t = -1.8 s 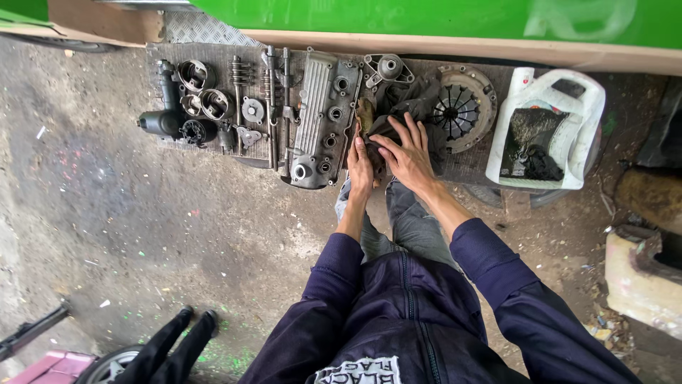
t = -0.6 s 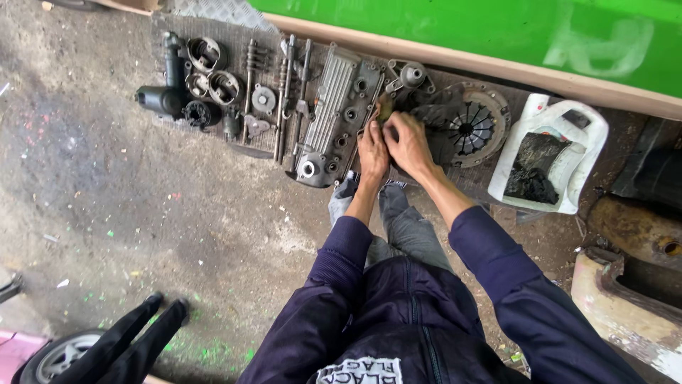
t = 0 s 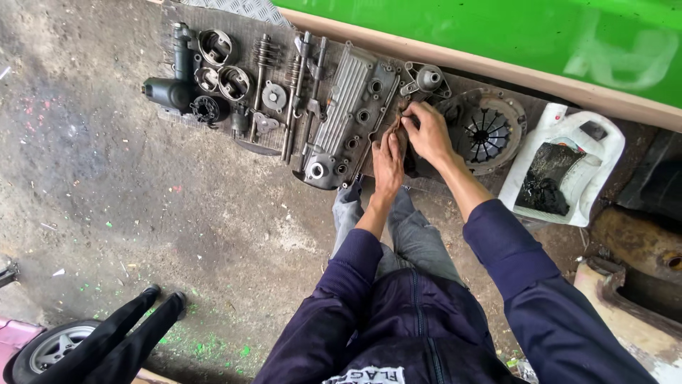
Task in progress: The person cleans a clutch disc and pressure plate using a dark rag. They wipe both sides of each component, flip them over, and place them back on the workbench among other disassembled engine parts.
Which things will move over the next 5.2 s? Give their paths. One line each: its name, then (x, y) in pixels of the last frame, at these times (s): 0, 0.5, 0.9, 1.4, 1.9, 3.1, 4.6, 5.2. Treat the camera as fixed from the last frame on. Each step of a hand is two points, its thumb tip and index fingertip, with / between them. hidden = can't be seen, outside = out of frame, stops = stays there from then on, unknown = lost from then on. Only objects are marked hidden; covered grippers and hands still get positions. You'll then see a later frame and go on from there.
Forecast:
rusty clutch pressure plate: (395, 128) (411, 123) (416, 122) (414, 122) (408, 125) (426, 128) (387, 133) (379, 136)
dark rag: (435, 137) (454, 131) (469, 123) (473, 129) (478, 142) (491, 144) (474, 130) (455, 131)
left hand: (394, 137)/(396, 124) (411, 120)/(409, 105) (417, 127)/(410, 117) (411, 100)/(407, 96) (402, 104)/(402, 103) (408, 91)/(401, 88) (352, 119)/(352, 124) (363, 125)/(344, 119)
right hand: (404, 111)/(409, 107) (423, 143)/(426, 137) (433, 108)/(438, 106) (439, 160)/(443, 158) (433, 166)/(436, 162) (446, 167)/(448, 164) (405, 130)/(408, 130) (398, 110)/(403, 112)

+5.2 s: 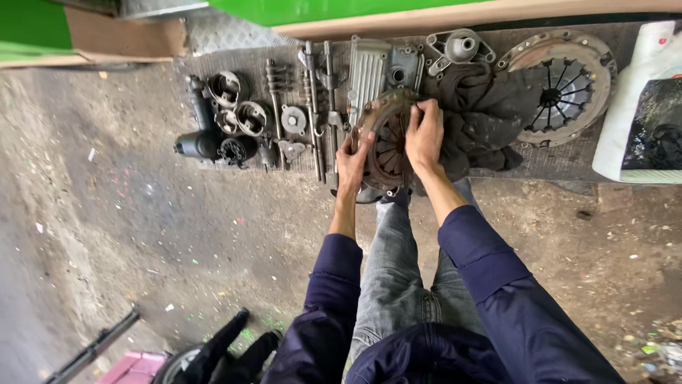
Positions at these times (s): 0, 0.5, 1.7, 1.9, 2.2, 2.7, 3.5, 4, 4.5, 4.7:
rusty clutch pressure plate: (392, 140) (386, 139) (394, 138) (396, 139) (396, 137) (400, 138) (404, 138) stops
right hand: (405, 109)/(411, 109) (397, 96)/(399, 95) (403, 161)/(401, 152) (433, 122)/(438, 115) (429, 120)/(435, 116) (422, 123)/(422, 114) (444, 124)/(447, 117) (450, 116)/(449, 107) (443, 157)/(450, 142) (440, 166)/(443, 150)

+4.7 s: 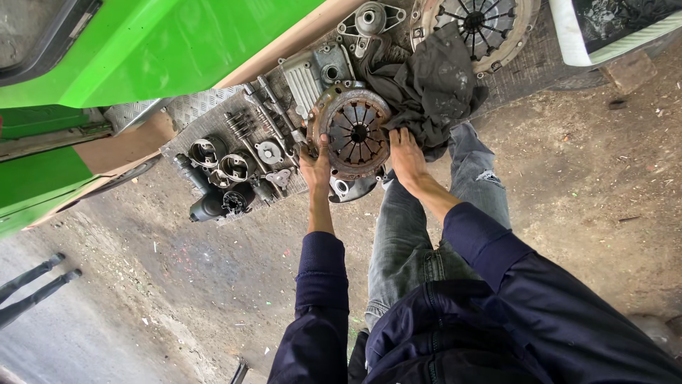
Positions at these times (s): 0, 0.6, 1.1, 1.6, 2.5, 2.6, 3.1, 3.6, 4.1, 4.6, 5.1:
rusty clutch pressure plate: (355, 131) (351, 130) (349, 133) (360, 152) (360, 152) (360, 152) (360, 152) (345, 146) (343, 145) (300, 144) (293, 145)
dark rag: (429, 87) (427, 88) (420, 84) (432, 95) outside outside outside stops
left hand: (327, 139)/(310, 144) (326, 139)/(310, 144) (322, 137)/(304, 142) (408, 153)/(388, 114) (627, 7)/outside (577, 43)/(554, 8) (340, 169)/(318, 170) (339, 162)/(299, 162) (333, 160)/(304, 157) (284, 159)/(274, 153) (274, 162)/(261, 159)
right hand: (399, 145)/(395, 129) (370, 117)/(370, 113) (390, 128)/(394, 124) (407, 129)/(412, 116) outside outside (465, 104)/(469, 92) (376, 142)/(396, 126) (378, 137)/(395, 124) (344, 134)/(355, 125) (335, 115)/(341, 115)

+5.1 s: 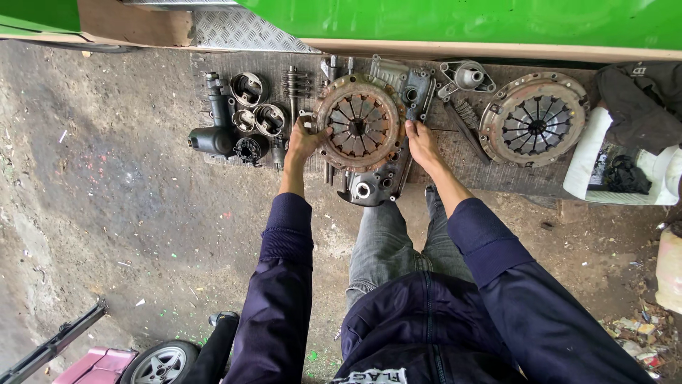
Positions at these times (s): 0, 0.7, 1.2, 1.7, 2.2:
left hand: (330, 129)/(313, 119) (337, 129)/(329, 134) (339, 126)/(315, 122) (340, 137)/(314, 133) (398, 194)/(386, 165)
right hand: (406, 120)/(406, 122) (414, 114)/(417, 111) (415, 113)/(416, 107) (425, 133)/(423, 129) (486, 180)/(481, 176)

